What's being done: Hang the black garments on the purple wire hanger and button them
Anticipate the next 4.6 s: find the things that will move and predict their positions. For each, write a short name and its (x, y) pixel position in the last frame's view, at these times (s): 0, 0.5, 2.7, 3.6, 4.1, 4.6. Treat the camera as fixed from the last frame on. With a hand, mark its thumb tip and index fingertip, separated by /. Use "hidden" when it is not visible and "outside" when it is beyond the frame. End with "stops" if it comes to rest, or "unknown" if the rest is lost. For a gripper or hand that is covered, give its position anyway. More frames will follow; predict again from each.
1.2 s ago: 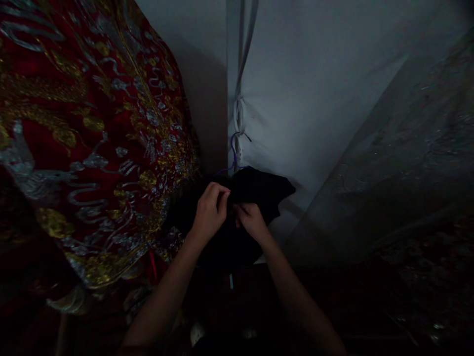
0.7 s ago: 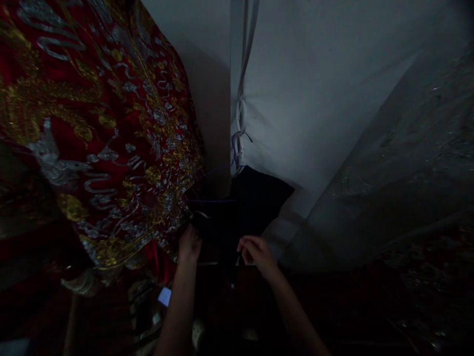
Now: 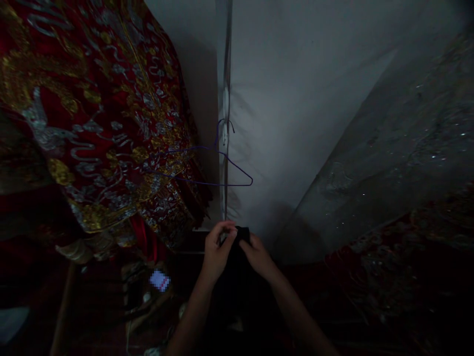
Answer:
black short-sleeved garment: (238, 279) (224, 248) (228, 214) (212, 225) (213, 248) (232, 230)
purple wire hanger: (215, 162) (215, 162) (217, 153) (198, 166) (219, 186) (226, 149)
left hand: (235, 232)/(234, 224) (206, 246)/(202, 255) (196, 162)/(198, 156) (229, 179)/(238, 192) (211, 196)/(221, 185) (199, 225)/(191, 218)
right hand: (235, 241)/(233, 242) (238, 182)/(234, 184) unknown

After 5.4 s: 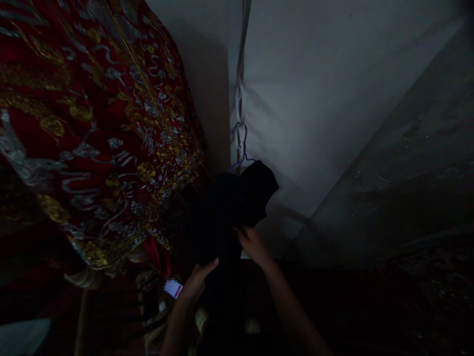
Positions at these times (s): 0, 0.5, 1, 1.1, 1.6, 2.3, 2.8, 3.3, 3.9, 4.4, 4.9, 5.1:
black short-sleeved garment: (221, 227) (226, 227) (239, 229) (238, 228) (249, 231) (236, 217) (246, 234) (260, 287) (236, 249) (226, 234) (224, 232) (231, 240)
purple wire hanger: (243, 162) (243, 162) (243, 162) (243, 162) (243, 162) (243, 162) (243, 162) (243, 162) (243, 162) (243, 162) (244, 176) (246, 174)
left hand: (218, 258)/(216, 250) (199, 240)/(180, 237) (248, 251)/(247, 256) (249, 254)/(248, 258) (241, 203)/(245, 190) (185, 203)/(189, 205) (231, 217)/(231, 222) (247, 230)/(252, 225) (204, 238)/(203, 242) (205, 207)/(200, 213) (219, 187)/(215, 191) (220, 177)/(223, 174)
right hand: (233, 226)/(233, 236) (247, 238)/(249, 247) (249, 239)/(249, 251) (255, 223)/(255, 233) (251, 197)/(250, 209) (237, 225)/(239, 236) (250, 223)/(252, 234) (255, 243)/(243, 236) (258, 199)/(254, 200) (264, 201)/(261, 202) (253, 213)/(248, 214) (278, 209)/(273, 189)

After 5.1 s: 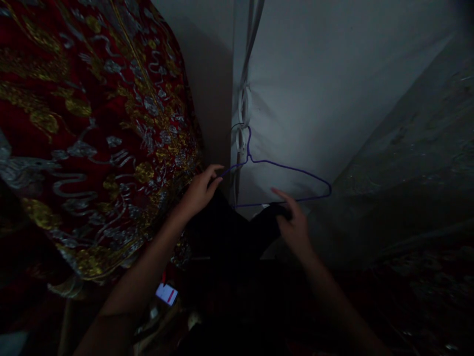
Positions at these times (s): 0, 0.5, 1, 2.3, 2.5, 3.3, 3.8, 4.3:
black short-sleeved garment: (233, 245) (253, 243) (247, 230) (244, 237) (249, 237) (232, 218) (229, 225) (234, 239)
purple wire hanger: (252, 178) (250, 173) (248, 169) (247, 160) (252, 168) (236, 173) stops
left hand: (222, 179)/(225, 176) (214, 177)/(214, 171) (204, 172)/(203, 175) (242, 152)/(237, 164) (251, 161)/(244, 173) (225, 245)/(227, 236) (240, 255)/(243, 253) (243, 266)/(246, 268)

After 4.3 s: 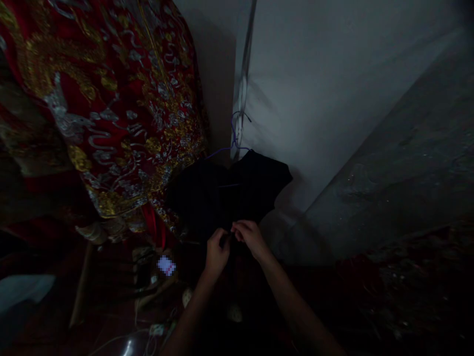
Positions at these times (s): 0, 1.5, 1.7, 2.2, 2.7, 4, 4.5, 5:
black short-sleeved garment: (224, 213) (224, 212) (221, 245) (242, 247) (226, 226) (238, 203) (249, 207) (239, 200)
left hand: (229, 236)/(231, 239) (200, 199)/(202, 202) (217, 200)/(220, 203) (224, 239)/(226, 243) (191, 198)/(188, 203) (208, 160)/(213, 161) (212, 159)/(213, 154) (207, 155)/(208, 154)
right hand: (233, 219)/(233, 228) (230, 203)/(229, 211) (217, 218)/(217, 211) (246, 189)/(236, 179) (259, 183)/(263, 191) (296, 164)/(304, 154) unknown

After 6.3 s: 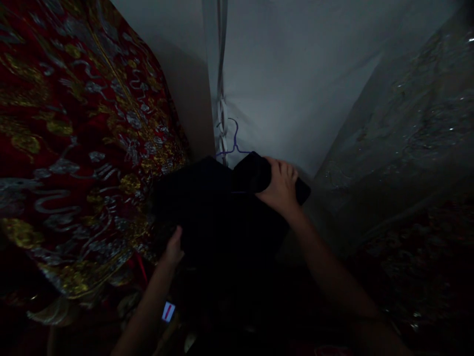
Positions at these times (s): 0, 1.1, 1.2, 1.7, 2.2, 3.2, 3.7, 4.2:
purple wire hanger: (235, 154) (230, 170) stops
right hand: (256, 190)/(266, 160) (236, 243)/(236, 254) (234, 243)/(237, 257) (237, 246)/(238, 261) (237, 226)/(241, 238) (236, 242)/(236, 250) (237, 199)/(235, 207) (232, 210)/(234, 216)

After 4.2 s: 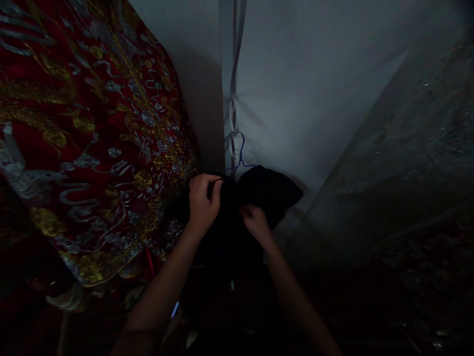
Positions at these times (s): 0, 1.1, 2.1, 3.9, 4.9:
black short-sleeved garment: (231, 222) (262, 288) (238, 256) (252, 234) (232, 278)
purple wire hanger: (240, 167) (240, 167) (240, 167) (241, 174) (233, 222)
left hand: (216, 184)/(218, 183) (258, 239)/(259, 240) (196, 231)/(194, 239) (209, 183)/(210, 185) (237, 230)/(235, 232)
right hand: (240, 210)/(242, 216) (258, 244)/(261, 244) (265, 204)/(266, 207) unknown

